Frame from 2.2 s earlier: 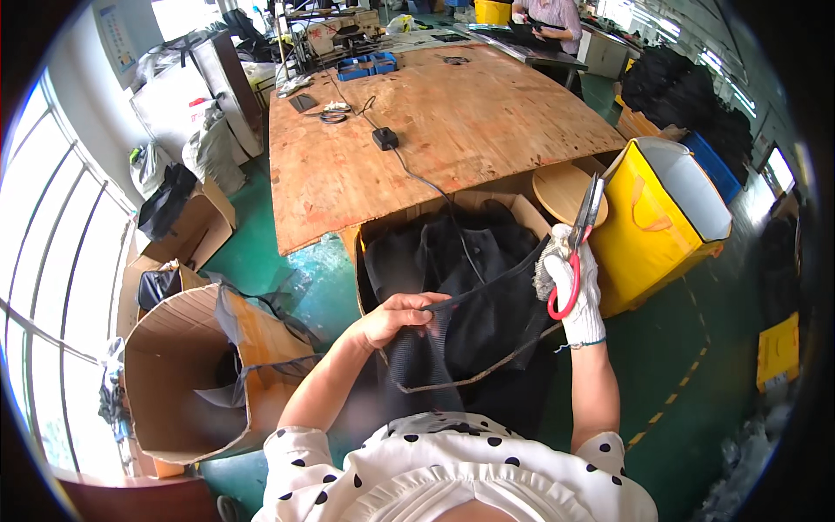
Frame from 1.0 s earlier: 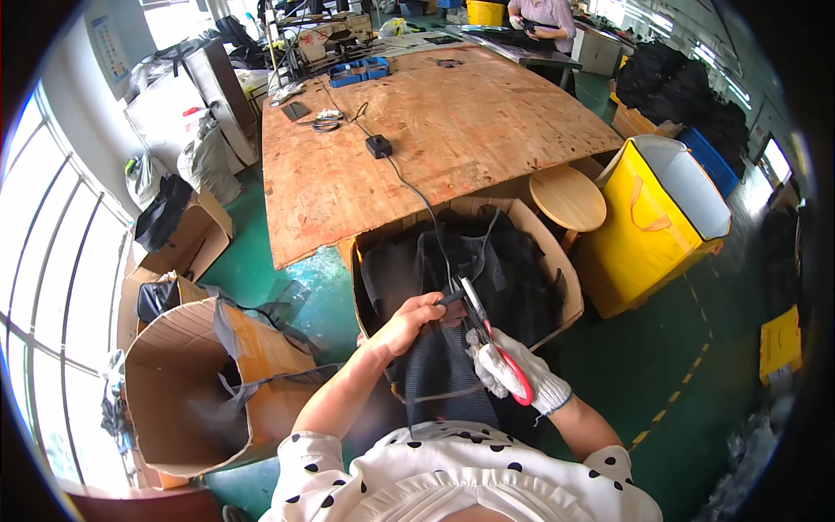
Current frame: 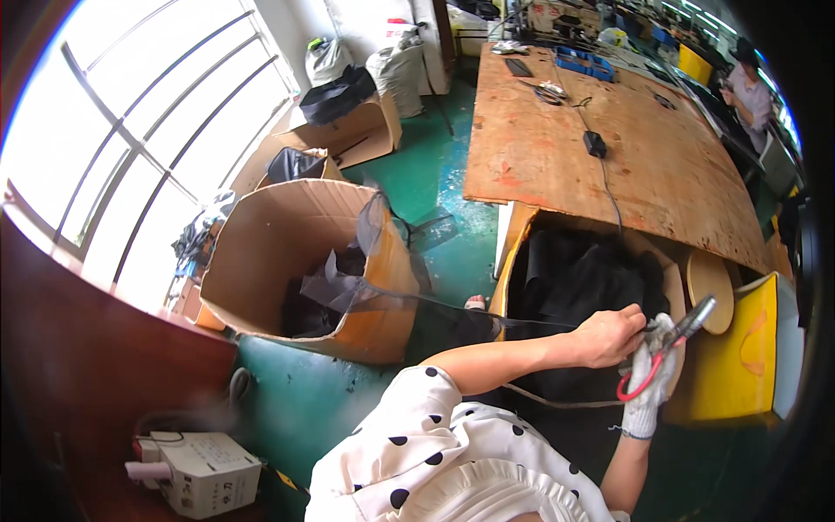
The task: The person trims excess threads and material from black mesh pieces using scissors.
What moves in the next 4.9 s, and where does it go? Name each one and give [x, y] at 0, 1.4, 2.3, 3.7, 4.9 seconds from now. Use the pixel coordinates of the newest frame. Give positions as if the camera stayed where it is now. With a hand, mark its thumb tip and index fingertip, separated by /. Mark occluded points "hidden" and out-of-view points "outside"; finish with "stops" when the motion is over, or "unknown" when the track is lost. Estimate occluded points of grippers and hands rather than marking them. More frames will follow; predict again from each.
red-handled scissors: [665, 345] [702, 346] [610, 380] [697, 338] [698, 404]
black mesh piece: [581, 372] [625, 365] [622, 279] hidden hidden
black mesh piece: hidden [536, 368] [556, 364] [606, 357] [611, 333]
left hand: [637, 341]/[633, 329] [581, 326]/[593, 338] [593, 309]/[607, 316] [567, 325]/[570, 318] [581, 271]/[588, 283]
right hand: [644, 341]/[664, 320] [686, 343]/[693, 331] [614, 373]/[596, 381] [674, 338]/[684, 323] [701, 383]/[693, 385]

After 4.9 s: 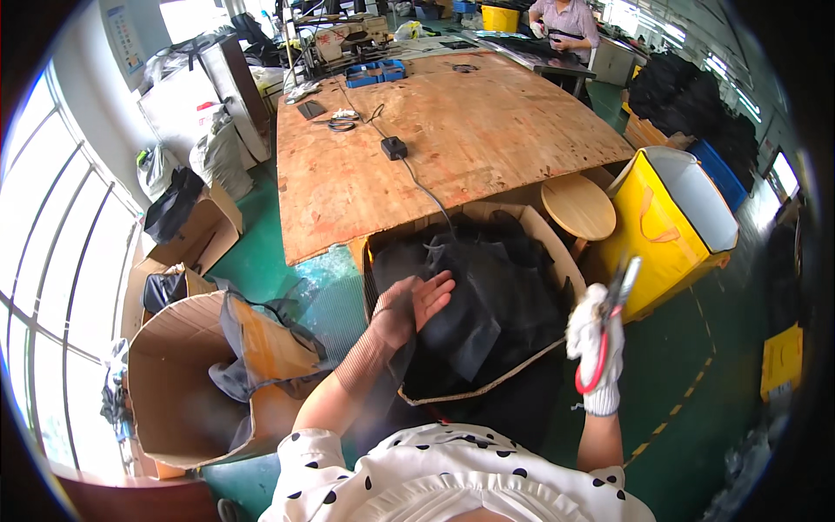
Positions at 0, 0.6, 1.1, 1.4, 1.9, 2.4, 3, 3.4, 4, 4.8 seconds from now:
red-handled scissors: [609, 317] [500, 349] [496, 331] [510, 310] [546, 276] [587, 261] [574, 265] [642, 326] [513, 350] [546, 306]
black mesh piece: [472, 313] [466, 264] [482, 261] hidden hidden hidden hidden hidden hidden hidden
black mesh piece: [372, 346] [404, 359] [415, 358] [427, 345] [482, 344] [491, 334] [515, 323] [512, 273] [532, 315] hidden
black mesh piece: hidden hidden hidden hidden hidden hidden [435, 371] [456, 353] [456, 361] [450, 331]
left hand: [411, 277]/[423, 283] [441, 296]/[459, 296] [453, 303]/[482, 302] [449, 290]/[468, 280] [475, 324]/[475, 308] [443, 320]/[439, 317] [447, 300]/[469, 311] [447, 277]/[460, 282] [457, 293]/[464, 303] [420, 268]/[436, 268]
right hand: [600, 298]/[591, 306] [494, 355]/[486, 364] [498, 340]/[482, 349] [511, 313]/[491, 325] [535, 268]/[533, 275] [562, 273]/[568, 253] [555, 275]/[560, 255] [632, 314]/[624, 301] [515, 340]/[504, 358] [545, 319]/[525, 321]

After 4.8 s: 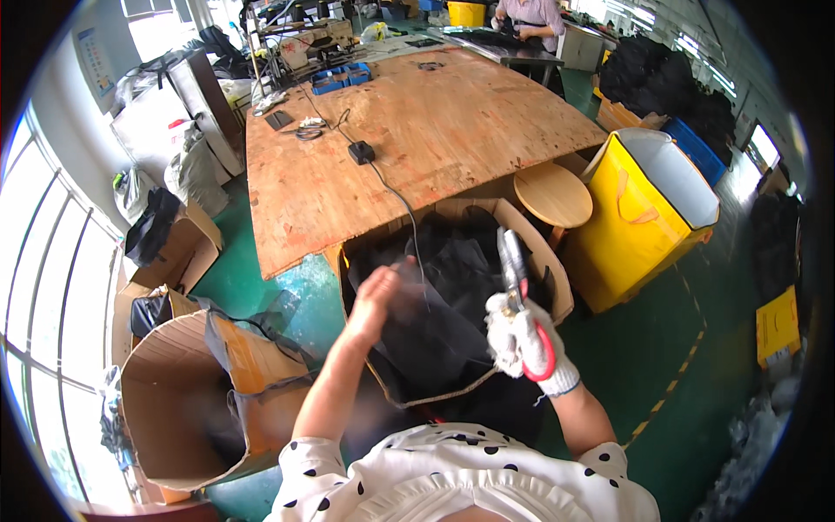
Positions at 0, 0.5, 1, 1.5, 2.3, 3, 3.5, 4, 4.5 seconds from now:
red-handled scissors: [521, 300] [567, 322] [581, 291] [598, 268] [552, 263] [497, 362] [475, 345] [466, 322] [500, 283]
black mesh piece: [428, 333] [472, 357] [493, 364] [507, 348] [495, 335] [465, 290] [479, 290] [476, 281] hidden
black mesh piece: hidden hidden hidden hidden [387, 394] [395, 374] [403, 372] [419, 369] [446, 361]
left hand: [391, 272]/[408, 271] [445, 325]/[442, 319] [453, 318]/[458, 318] [450, 337]/[454, 332] [410, 322]/[423, 329] [404, 302]/[425, 305] [407, 306]/[429, 303] [416, 299]/[430, 297] [451, 292]/[457, 272]
right hand: [521, 314]/[501, 317] [557, 320]/[551, 317] [576, 292]/[565, 270] [571, 281]/[576, 254] [550, 256]/[548, 260] [495, 347]/[489, 362] [473, 339]/[465, 353] [464, 327]/[457, 340] [482, 293]/[483, 274]

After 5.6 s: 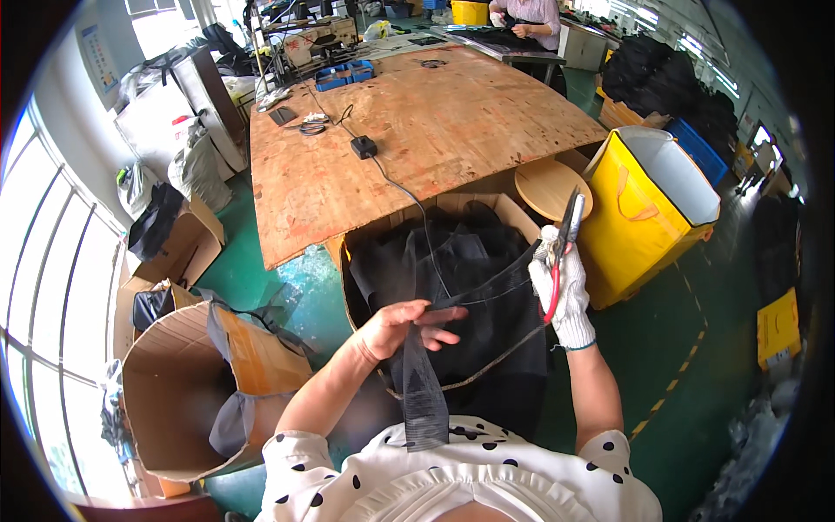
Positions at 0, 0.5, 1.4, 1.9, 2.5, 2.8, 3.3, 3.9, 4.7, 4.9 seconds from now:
red-handled scissors: [561, 254] [620, 309] [487, 325] [517, 278] [587, 241] [578, 238] [563, 246] [624, 326] [546, 314] [545, 279]
black mesh piece: [498, 313] [466, 252] [484, 251] hidden hidden hidden hidden hidden hidden hidden
black mesh piece: [421, 385] [433, 349] [449, 350] [464, 314] [501, 317] [505, 324] [499, 323] [461, 273] [477, 277] [471, 287]
black mesh piece: hidden hidden hidden hidden hidden hidden [403, 376] [436, 356] [458, 369] [476, 377]
left hand: [420, 305]/[439, 315] [407, 282]/[435, 286] [432, 298]/[454, 301] [445, 276]/[454, 264] [442, 302]/[443, 286] [437, 315]/[429, 318] [410, 304]/[424, 322] [409, 275]/[441, 276] [436, 309]/[459, 308] [446, 323]/[462, 330]
right hand: [564, 235]/[561, 242] [610, 294]/[596, 291] [485, 330]/[474, 341] [513, 275]/[508, 274] [587, 236]/[584, 248] [567, 235]/[563, 242] [547, 255]/[546, 242] [632, 310]/[621, 297] [536, 302]/[529, 307] [521, 272]/[525, 270]

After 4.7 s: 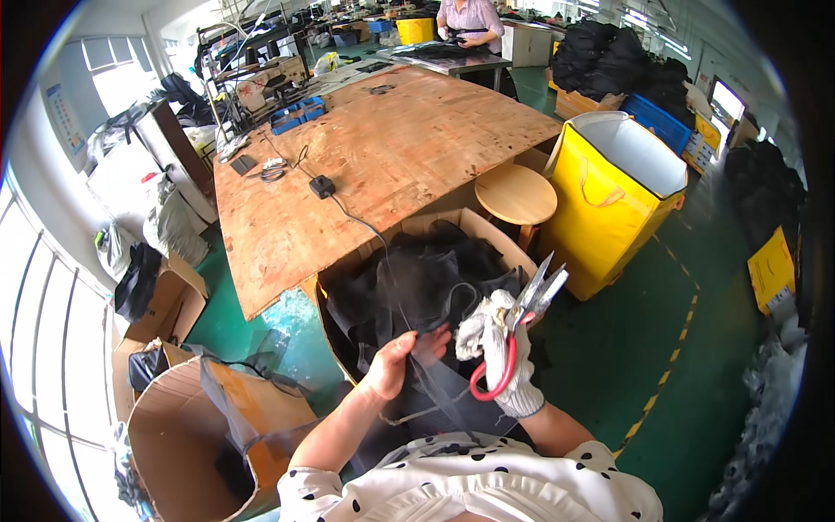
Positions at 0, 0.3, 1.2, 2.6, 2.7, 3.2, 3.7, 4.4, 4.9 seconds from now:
red-handled scissors: [517, 321] [510, 288] [476, 362] [508, 260] [525, 243] [540, 238] [525, 251] [487, 357] [456, 348]
black mesh piece: [444, 298] [438, 308] [435, 282] hidden hidden hidden hidden hidden hidden
black mesh piece: [441, 389] [458, 394] [425, 379] [451, 335] [458, 333] [463, 343] [473, 330] [425, 281] [415, 280]
black mesh piece: hidden hidden hidden hidden hidden hidden [378, 395] [393, 386] [398, 389]
left hand: [409, 335]/[432, 330] [419, 347]/[437, 352] [396, 327]/[424, 329] [435, 314]/[434, 296] [422, 346]/[415, 318] [416, 341]/[414, 351] [398, 329]/[423, 336] [389, 313]/[407, 320] [400, 323]/[421, 324]
right hand: [505, 311]/[498, 318] [485, 285]/[489, 282] [477, 355]/[469, 375] [508, 241]/[504, 248] [507, 243]/[508, 240] [519, 256]/[520, 234] [506, 263]/[508, 251] [484, 354]/[479, 372] [455, 359]/[444, 366]

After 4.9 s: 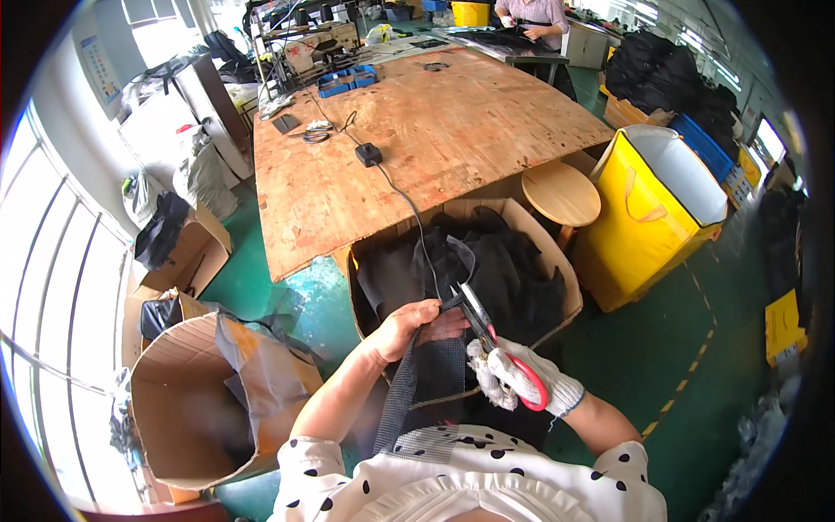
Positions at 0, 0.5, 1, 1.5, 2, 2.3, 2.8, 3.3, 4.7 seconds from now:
red-handled scissors: [491, 342] [492, 318] [542, 274] [593, 253] [585, 250] [607, 272] [512, 360] [493, 338] [600, 260]
black mesh piece: [424, 376] [429, 358] [465, 344] [485, 339] [507, 326] [486, 288] [469, 259] [469, 258] hidden
black mesh piece: hidden hidden hidden hidden [385, 382] [400, 371] [420, 374] [425, 377] [509, 332]
left hand: [437, 308]/[457, 311] [428, 291]/[448, 296] [474, 290]/[482, 277] [443, 315]/[439, 313] [428, 303]/[453, 312] [416, 286]/[441, 293] [434, 295]/[457, 296] [440, 303]/[462, 303] [456, 321]/[462, 295]
right hand: [488, 354]/[475, 359] [493, 317]/[484, 337] [512, 292]/[522, 264] [567, 268]/[576, 233] [561, 267]/[568, 247] [587, 259]/[587, 260] [511, 350]/[498, 368] [490, 343]/[478, 352] [573, 274]/[581, 241]

